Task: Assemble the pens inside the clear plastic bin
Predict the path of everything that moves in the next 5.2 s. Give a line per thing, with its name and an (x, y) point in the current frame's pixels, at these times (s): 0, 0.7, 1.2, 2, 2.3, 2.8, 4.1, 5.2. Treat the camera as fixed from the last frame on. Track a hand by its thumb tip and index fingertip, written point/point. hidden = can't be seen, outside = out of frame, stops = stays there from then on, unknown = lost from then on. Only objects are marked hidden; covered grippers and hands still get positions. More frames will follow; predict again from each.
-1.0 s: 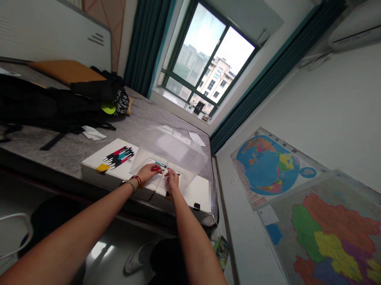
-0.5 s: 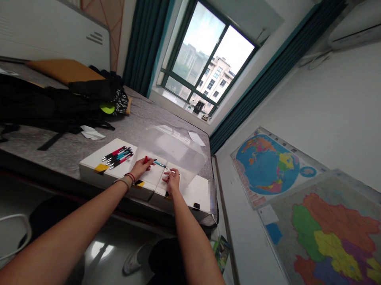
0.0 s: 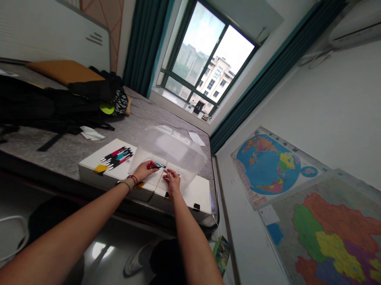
black pen grip section: hidden (159, 171) (160, 173) (160, 173) (160, 171) (158, 167) (154, 161) (154, 161)
left hand: (159, 169)/(157, 167) (161, 173)/(159, 171) (161, 174)/(161, 173) (161, 174)/(160, 172) (161, 173)/(161, 172) (160, 168)/(159, 168) (153, 161)/(153, 166) (154, 163)/(153, 163)
right hand: (169, 172)/(169, 170) (175, 170)/(170, 171) (165, 171)/(161, 174) (169, 171)/(167, 172) (173, 170)/(171, 171) (181, 170)/(172, 171) unknown

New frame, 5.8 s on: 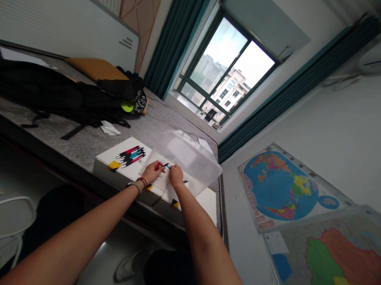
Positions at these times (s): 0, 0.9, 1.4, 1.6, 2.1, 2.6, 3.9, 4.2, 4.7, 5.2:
red pen barrel: (158, 167) (163, 172) (161, 169) (164, 170) (164, 174) (163, 170) (166, 176) (165, 176) (165, 177) (162, 173)
teal pen barrel: (168, 167) (186, 181) (184, 181) (183, 180) (176, 178) (172, 175) (173, 175) (175, 174) (171, 174) (167, 171)
black pen grip section: (166, 165) (172, 172) (170, 168) (171, 169) (173, 171) (171, 169) (171, 169) (171, 169) (170, 169) (166, 165)
left hand: (166, 167)/(164, 167) (170, 173)/(167, 173) (169, 171)/(166, 167) (170, 172)/(169, 171) (173, 179)/(171, 174) (169, 172)/(169, 170) (171, 177)/(170, 175) (169, 177)/(170, 175) (169, 176)/(170, 174) (166, 171)/(167, 171)
right hand: (173, 170)/(171, 170) (183, 181)/(183, 179) (182, 181)/(184, 183) (181, 180)/(182, 183) (174, 182)/(176, 181) (175, 182)/(175, 180) (177, 178)/(176, 176) (175, 173)/(174, 171) (181, 174)/(180, 169) (171, 180)/(171, 176)

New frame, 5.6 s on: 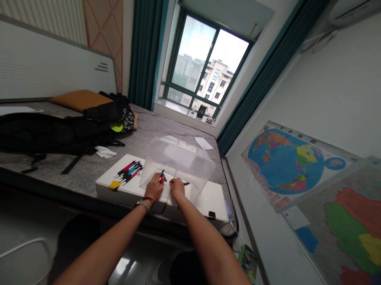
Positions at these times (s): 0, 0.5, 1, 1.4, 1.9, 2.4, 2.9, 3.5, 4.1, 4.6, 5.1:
teal pen barrel: (163, 176) (167, 178) (167, 176) (167, 177) (169, 178) (180, 170) hidden hidden hidden (173, 177) (169, 181)
black pen grip section: (163, 172) (167, 173) (166, 173) (166, 174) (166, 173) (167, 175) (167, 176) (167, 176) (167, 176) (167, 177) (166, 180)
left hand: (163, 178)/(165, 178) (164, 183)/(169, 177) (165, 182)/(168, 178) (165, 182)/(168, 177) (165, 183)/(168, 177) (161, 185)/(169, 179) stops
right hand: (171, 184)/(170, 183) (177, 176)/(173, 174) (169, 176)/(167, 176) (169, 175)/(167, 174) (170, 179)/(171, 174) (181, 169)/(180, 167) (181, 171)/(178, 171) (180, 175)/(177, 173) (181, 176)/(178, 175) (177, 178)/(173, 178) (173, 183)/(171, 182)

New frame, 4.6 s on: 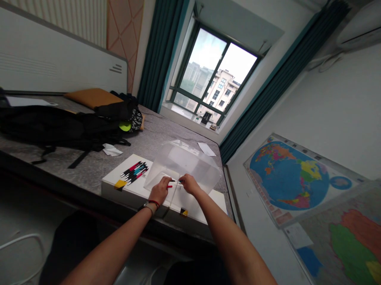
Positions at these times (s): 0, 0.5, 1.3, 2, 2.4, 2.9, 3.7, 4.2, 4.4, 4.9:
teal pen barrel: (178, 180) (174, 185) (177, 186) (178, 190) (176, 188) (178, 186) (178, 185) stops
left hand: (165, 187)/(172, 180) (165, 188)/(174, 183) (166, 190)/(175, 185) (166, 190)/(175, 186) (166, 190)/(175, 185) (166, 188)/(175, 182) (166, 188)/(175, 184) (171, 185)/(176, 178) stops
right hand: (182, 182)/(178, 181) (178, 186)/(175, 185) (178, 189)/(178, 187) (176, 191)/(178, 189) (179, 187)/(178, 187) (179, 187)/(179, 189) (184, 185)/(183, 188) (184, 185)/(184, 186) (185, 185)/(186, 185) (187, 185)/(187, 185)

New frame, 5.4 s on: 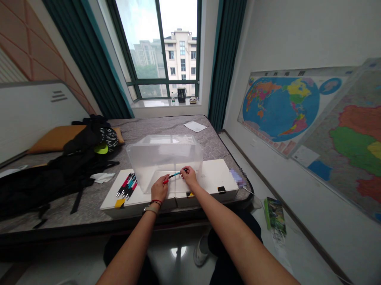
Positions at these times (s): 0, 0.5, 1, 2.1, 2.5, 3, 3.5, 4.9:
teal pen barrel: (177, 173) (177, 174) (177, 173) (177, 175) (177, 175) (177, 175) (176, 175) (159, 178)
left hand: (168, 178)/(169, 175) (170, 180)/(169, 178) (169, 179)/(169, 178) (169, 180)/(167, 177) (169, 180)/(170, 175) (169, 180)/(168, 175) (169, 181)/(169, 175) (161, 180)/(161, 174)

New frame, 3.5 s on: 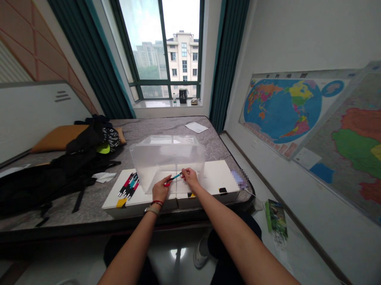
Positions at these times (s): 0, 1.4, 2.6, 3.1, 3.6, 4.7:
teal pen barrel: (177, 176) (161, 178) (163, 175) (163, 174) (165, 174) (162, 173)
black pen grip section: (173, 179) hidden (165, 170) (165, 169) (166, 169) (163, 167)
left hand: (170, 181)/(170, 176) (162, 181)/(162, 174) stops
right hand: (182, 169)/(183, 173) (184, 171)/(184, 167) (182, 166)/(179, 165) (181, 173)/(179, 173) (180, 173)/(177, 174) (173, 168)/(172, 168)

